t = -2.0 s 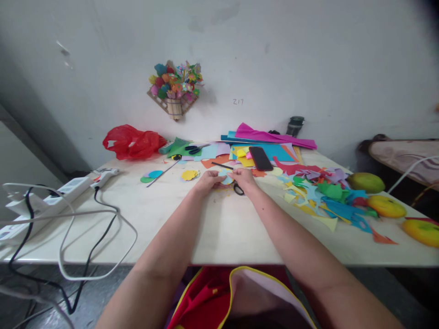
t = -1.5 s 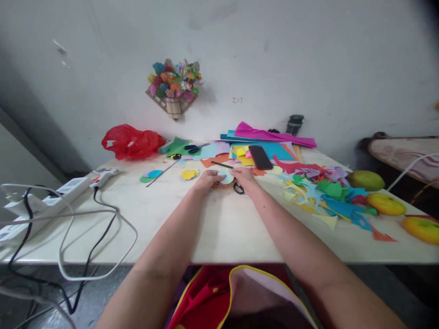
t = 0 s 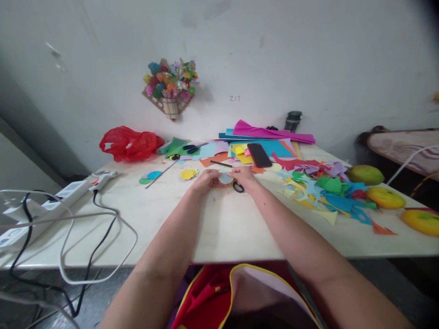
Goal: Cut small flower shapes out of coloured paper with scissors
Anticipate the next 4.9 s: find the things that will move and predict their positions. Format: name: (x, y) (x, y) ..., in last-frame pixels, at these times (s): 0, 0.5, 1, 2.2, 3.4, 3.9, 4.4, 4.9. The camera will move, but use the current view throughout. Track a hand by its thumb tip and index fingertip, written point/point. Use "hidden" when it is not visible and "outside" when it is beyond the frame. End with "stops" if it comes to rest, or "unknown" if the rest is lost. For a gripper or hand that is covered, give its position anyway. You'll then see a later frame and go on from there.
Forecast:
light blue paper circle: (225, 177) (225, 177) (225, 177) (225, 175) (224, 172) (218, 168) (215, 167) (214, 167)
black-handled scissors: (237, 186) (237, 186) (237, 186) (237, 186) (237, 186) (237, 186) (236, 181) (239, 175)
left hand: (224, 174)/(225, 176) (227, 177)/(225, 178) (227, 176)/(224, 178) (224, 173)/(225, 174) (228, 175)/(228, 173) (221, 168)/(221, 169) (217, 168)/(217, 167) (218, 167)/(217, 167)
right hand: (224, 172)/(231, 176) (225, 170)/(230, 175) (224, 174)/(230, 176) (226, 170)/(231, 174) (226, 169)/(229, 172) (236, 173)/(238, 172) (242, 185)/(239, 181) (244, 178)/(241, 174)

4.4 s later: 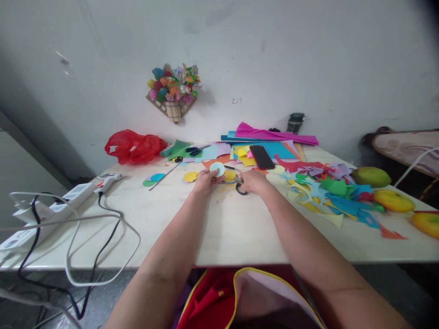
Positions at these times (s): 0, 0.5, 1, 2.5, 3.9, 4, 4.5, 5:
black-handled scissors: (239, 184) (242, 177) (239, 170) (230, 178) stops
right hand: (245, 188)/(241, 183) (247, 180)/(244, 176) (236, 175)/(239, 174) (221, 176)/(225, 183) (220, 177)/(226, 184) stops

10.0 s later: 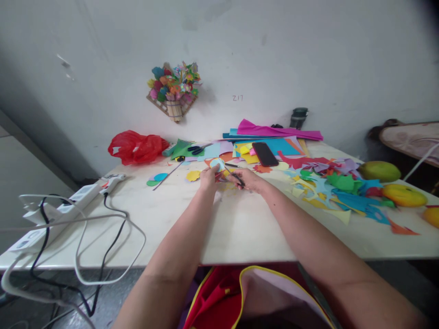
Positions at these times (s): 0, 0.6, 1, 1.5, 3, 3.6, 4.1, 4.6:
black-handled scissors: (234, 175) (234, 174) (234, 174) (235, 174) (230, 176) (240, 171) (244, 175) (233, 177)
right hand: (223, 178)/(229, 180) (224, 177)/(227, 179) (225, 176)/(227, 179) (226, 174)/(228, 178) (223, 171)/(227, 177) (234, 172)/(237, 176) (239, 180)/(246, 183) (227, 180)/(231, 184)

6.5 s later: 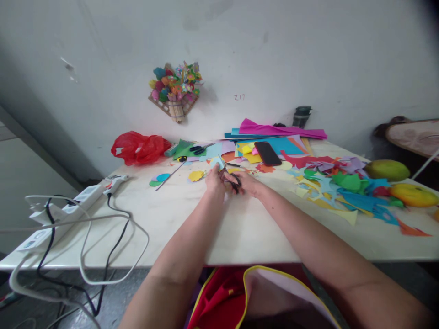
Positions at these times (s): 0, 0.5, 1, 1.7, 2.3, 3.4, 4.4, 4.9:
light blue paper circle: (217, 163) hidden hidden (213, 163) (220, 168) (231, 174) (219, 167) (223, 170)
black-handled scissors: (231, 177) (231, 177) (231, 176) (237, 176) (248, 173) (241, 163) (251, 178) (247, 180)
right hand: (224, 175)/(228, 182) (223, 175)/(229, 182) (222, 178)/(230, 182) (230, 178)/(234, 183) (243, 177)/(247, 181) (233, 170)/(237, 163) (247, 187)/(248, 186) (244, 190)/(245, 187)

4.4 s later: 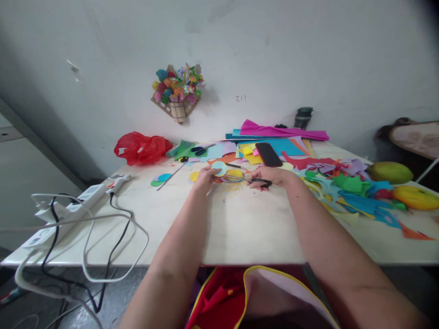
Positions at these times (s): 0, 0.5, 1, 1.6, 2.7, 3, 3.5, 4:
right hand: (248, 188)/(249, 187) (245, 190)/(245, 188) (243, 190)/(245, 188) (242, 189)/(244, 186) (239, 188)/(243, 187) (239, 188)/(244, 186) (238, 189)/(243, 187) (244, 190)/(248, 188)

